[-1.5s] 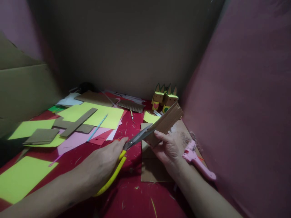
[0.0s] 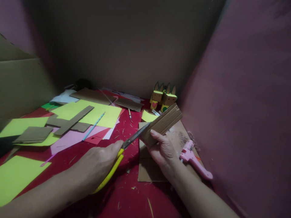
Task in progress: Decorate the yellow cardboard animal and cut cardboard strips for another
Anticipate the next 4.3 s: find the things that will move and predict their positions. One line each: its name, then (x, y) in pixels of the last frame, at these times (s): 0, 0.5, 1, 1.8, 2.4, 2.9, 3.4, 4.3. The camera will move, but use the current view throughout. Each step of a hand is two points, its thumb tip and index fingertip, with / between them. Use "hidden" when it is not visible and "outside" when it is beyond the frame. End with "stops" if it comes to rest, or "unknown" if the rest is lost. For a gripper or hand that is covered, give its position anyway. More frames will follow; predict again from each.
scissors with yellow and red handles: (122, 148) (119, 142) (117, 138) (112, 141) (108, 149) stops
rectangular brown cardboard piece: (161, 125) (158, 126) (159, 126) (153, 127) (141, 134) (139, 136) (137, 145) (142, 150)
right hand: (150, 132)/(154, 124) (150, 132)/(153, 126) (150, 132)/(153, 125) (144, 138)/(146, 124) (138, 146)/(130, 138) (136, 146)/(128, 141) (144, 135)/(138, 131) (151, 127)/(152, 124)

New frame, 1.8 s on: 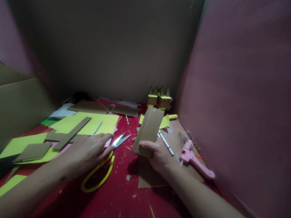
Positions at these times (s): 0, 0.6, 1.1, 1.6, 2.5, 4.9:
scissors with yellow and red handles: (109, 150) (104, 158) (104, 158) (104, 158) (104, 158) (125, 154)
rectangular brown cardboard piece: (149, 131) (137, 140) (136, 142) (134, 152) (140, 156) (141, 147)
left hand: (114, 144)/(113, 141) (136, 132)/(134, 138) (137, 137)/(138, 140) (139, 144)/(139, 146) (137, 151)/(131, 160) (115, 170)/(123, 148)
right hand: (140, 144)/(141, 130) (134, 153)/(127, 145) (132, 153)/(125, 148) (139, 141)/(133, 137) (147, 132)/(148, 128) (148, 132)/(148, 128)

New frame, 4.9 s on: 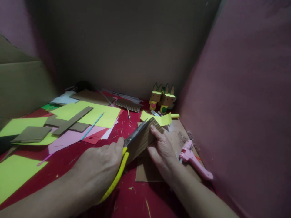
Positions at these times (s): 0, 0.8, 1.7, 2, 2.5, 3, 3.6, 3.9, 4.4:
scissors with yellow and red handles: (125, 146) (122, 140) hidden hidden (108, 136) (106, 138) stops
rectangular brown cardboard piece: (142, 140) (140, 140) (142, 140) (138, 144) (138, 148) (137, 149) (139, 141) (136, 162) (147, 124)
left hand: (113, 161)/(122, 141) (122, 155)/(124, 145) unknown
right hand: (150, 126)/(150, 123) (151, 125)/(152, 121) (149, 126)/(150, 121) (149, 127)/(150, 124) (150, 127)/(150, 125) (156, 121)/(147, 122) (142, 130)/(137, 129) (132, 148)/(125, 149) (135, 140)/(136, 125)

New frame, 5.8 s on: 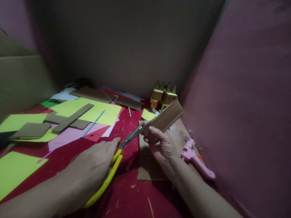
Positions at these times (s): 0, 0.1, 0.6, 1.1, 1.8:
left hand: (119, 162)/(124, 144) (120, 162)/(125, 145) (121, 162)/(126, 146) (121, 159)/(123, 155) (117, 157)/(119, 155)

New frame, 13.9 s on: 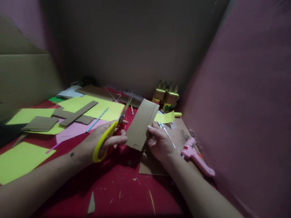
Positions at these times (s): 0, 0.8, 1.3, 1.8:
scissors with yellow and red handles: (118, 124) (119, 125) (119, 125) (96, 110)
rectangular brown cardboard piece: (142, 124) (142, 125) (139, 123) (130, 134)
right hand: (147, 127)/(146, 124) (149, 125)/(145, 119) (143, 132)/(138, 120) (138, 139)/(133, 130)

